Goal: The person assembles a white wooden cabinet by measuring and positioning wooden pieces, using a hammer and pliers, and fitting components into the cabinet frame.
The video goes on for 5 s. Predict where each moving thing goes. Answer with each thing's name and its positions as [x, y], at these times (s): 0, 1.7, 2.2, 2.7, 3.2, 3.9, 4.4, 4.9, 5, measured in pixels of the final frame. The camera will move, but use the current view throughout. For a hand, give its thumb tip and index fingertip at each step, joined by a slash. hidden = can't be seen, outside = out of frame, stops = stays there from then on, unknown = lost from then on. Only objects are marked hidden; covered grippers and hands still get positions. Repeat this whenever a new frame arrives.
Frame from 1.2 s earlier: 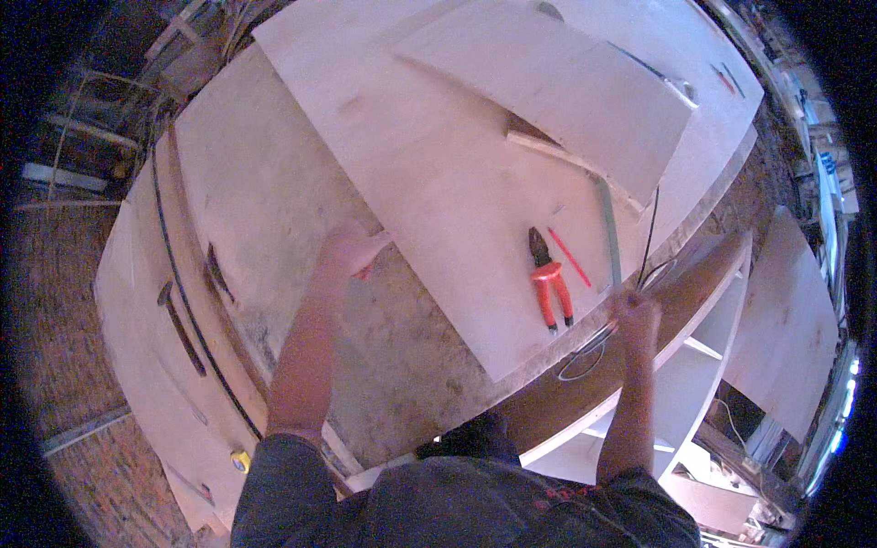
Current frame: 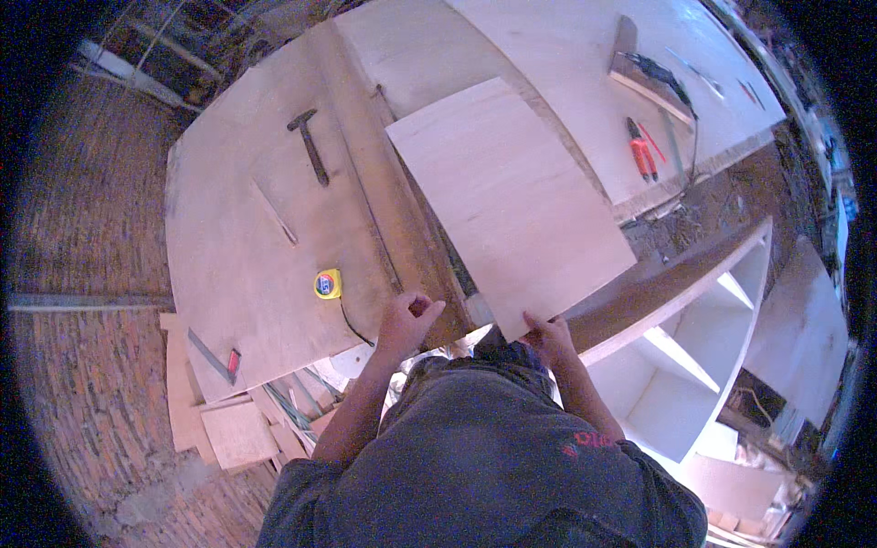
black power cord with plug: hidden [618, 231] [662, 244] [613, 235] [595, 271] [681, 266] [693, 309] [683, 319] [678, 312]
left hand: [441, 305]/[429, 310] [531, 259]/[536, 228] [529, 260]/[533, 231] [531, 258]/[536, 227] [532, 261]/[536, 231] [545, 262]/[542, 233] [541, 260]/[542, 229] stops
right hand: [527, 316]/[530, 308] [622, 235]/[621, 232] [678, 243]/[677, 247] [611, 244]/[611, 245] [572, 302]/[568, 308] [737, 314]/[730, 309] [788, 367]/[789, 368] [736, 319]/[737, 310] [702, 289]/[700, 285]

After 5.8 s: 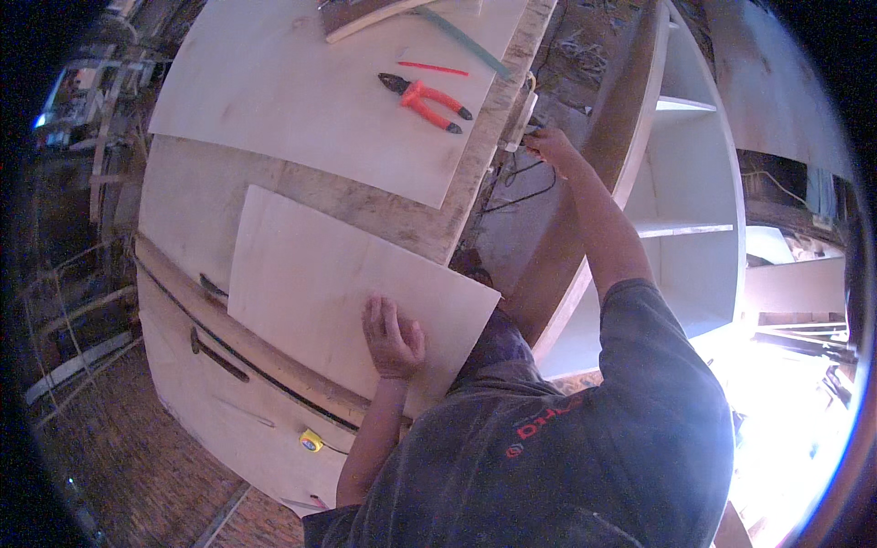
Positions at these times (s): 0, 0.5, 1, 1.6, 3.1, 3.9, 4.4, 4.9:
rectangular plywood panel: [349, 299] [338, 302] [337, 300] [340, 301] [277, 296] [247, 264] [224, 257] [206, 250]
black power cord with plug: [523, 189] [491, 216] [491, 216] [491, 216] [491, 216] [491, 216] [491, 216] hidden
left hand: [412, 325]/[389, 301] [414, 322]/[394, 304] [442, 362]/[394, 329] [452, 375]/[404, 348] [371, 394]/[335, 383] [369, 419]/[343, 426] [376, 417]/[352, 424] [379, 420]/[350, 425]
right hand: [521, 140]/[527, 149] [516, 170]/[525, 164] [500, 309]/[456, 258] [487, 307]/[447, 264] [387, 339]/[352, 320] [341, 323]/[310, 308] [305, 306]/[276, 291] [279, 291]/[252, 276]

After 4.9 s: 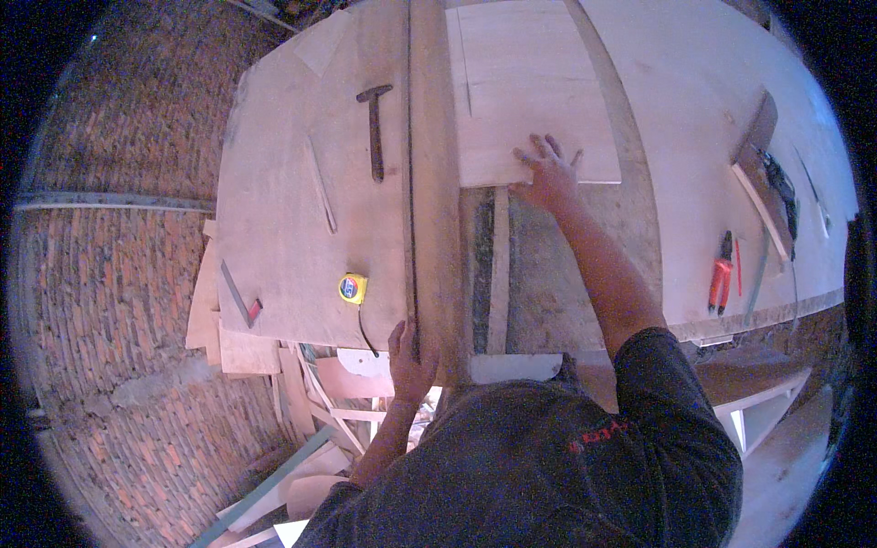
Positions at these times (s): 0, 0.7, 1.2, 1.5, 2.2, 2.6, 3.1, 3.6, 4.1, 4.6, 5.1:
rectangular plywood panel: [528, 89] [526, 63] [518, 57] [533, 65] [527, 79] [527, 68] [538, 56] [539, 63] [533, 63] [538, 63] [530, 53]
long narrow plywood strip: hidden hidden hidden hidden hidden [452, 99] [450, 90] [449, 88] [434, 66] [437, 50] [421, 27]
left hand: [433, 348]/[411, 322] [378, 300]/[360, 287] [358, 66]/[355, 56] [443, 40]/[445, 33] [457, 40]/[452, 29] [458, 32]/[451, 23] [455, 32]/[446, 23] [457, 37]/[450, 33] [448, 19]/[442, 11] [453, 11]/[444, 9] outside
right hand: [517, 188]/[519, 152] [513, 153]/[514, 120] [507, 150]/[513, 115] [514, 152]/[522, 118] [512, 139]/[515, 105] [507, 128]/[512, 96] [519, 109]/[526, 81] [520, 109]/[529, 81] [519, 114]/[527, 83] [521, 111]/[530, 82] [512, 109]/[523, 81]

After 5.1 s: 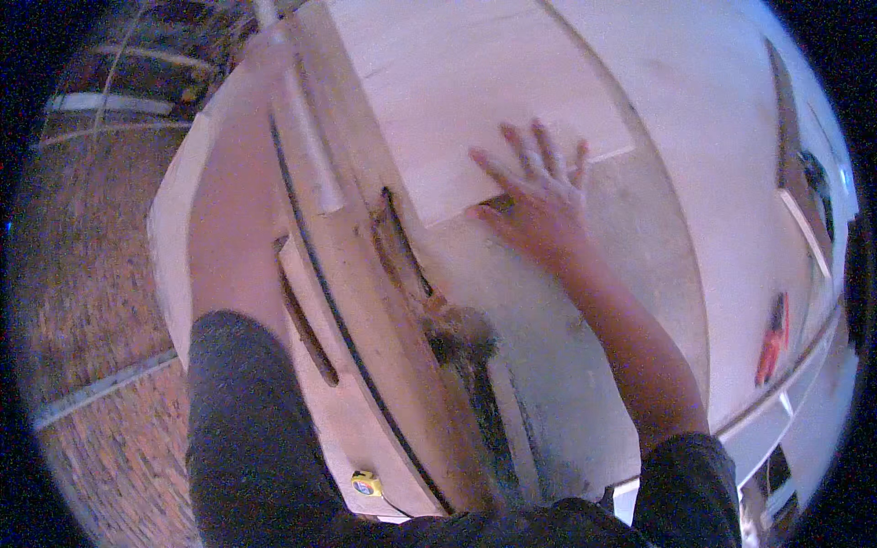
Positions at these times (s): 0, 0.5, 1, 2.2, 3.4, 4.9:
rectangular plywood panel: [473, 89] [484, 70] [487, 62] stops
black power cord with plug: hidden [752, 419] [727, 403] hidden [679, 409] [679, 409]
long narrow plywood strip: [299, 96] [140, 363] [250, 514] outside [364, 540] outside
left hand: [301, 32]/[293, 23] [198, 197]/[212, 173] [249, 453]/[263, 434] outside/[303, 530] outside/[373, 537] outside
right hand: [476, 211]/[479, 153] [511, 208]/[518, 168] [743, 397]/[744, 392] [672, 442]/[676, 440] [551, 520]/[554, 518] outside

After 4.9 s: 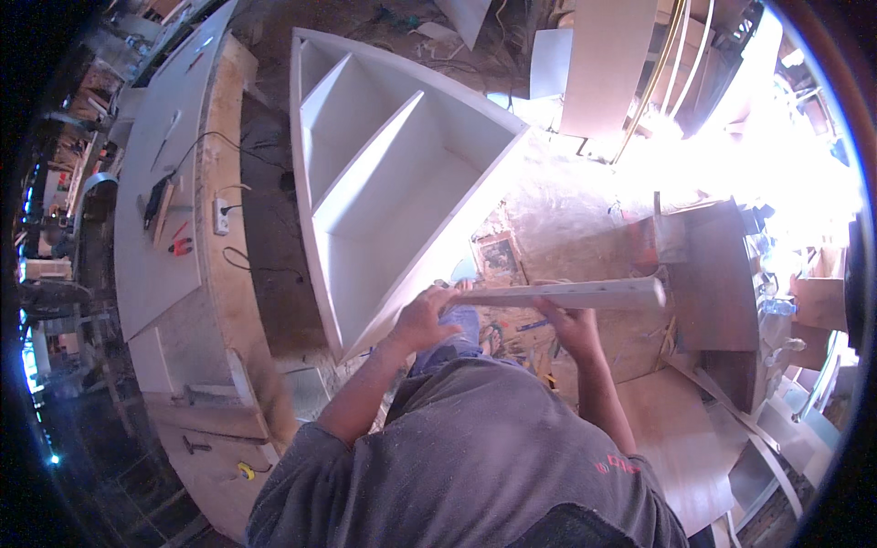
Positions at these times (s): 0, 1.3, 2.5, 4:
long narrow plywood strip: [548, 295] [684, 127] outside [420, 51]
white cabinet shelf panel: [370, 167] [370, 167] [370, 167] [395, 160]
left hand: [459, 326]/[454, 292] [471, 167]/[467, 176] [477, 136]/[481, 147] [417, 108]/[434, 110]
right hand: [539, 303]/[540, 289] [668, 116]/[666, 115] outside [420, 61]/[412, 65]

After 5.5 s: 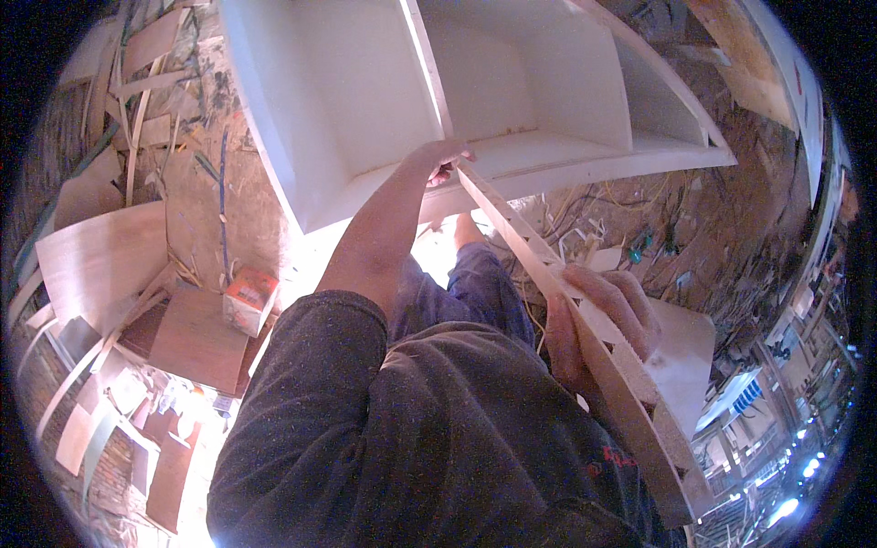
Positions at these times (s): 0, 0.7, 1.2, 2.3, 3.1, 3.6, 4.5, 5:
long narrow plywood strip: [569, 301] [611, 309] [655, 284] [636, 269] [615, 264] [611, 283] [608, 283] [634, 296]
white cabinet shelf panel: [429, 71] [424, 43] [423, 72] [425, 48] [430, 68] [430, 74] [420, 56] [437, 42]
left hand: [472, 160]/[453, 161] [465, 164]/[457, 164] [455, 141]/[448, 151] [450, 110]/[428, 95] [448, 81]/[420, 51] [446, 81]/[416, 58] [449, 80]/[409, 56] [463, 146]/[436, 130]
right hand: [558, 292]/[575, 271] [597, 302]/[611, 284] [653, 284]/[662, 272] [636, 268]/[644, 256] [610, 267]/[620, 251] [602, 292]/[620, 266] [599, 285]/[610, 266] [606, 260]/[619, 230]

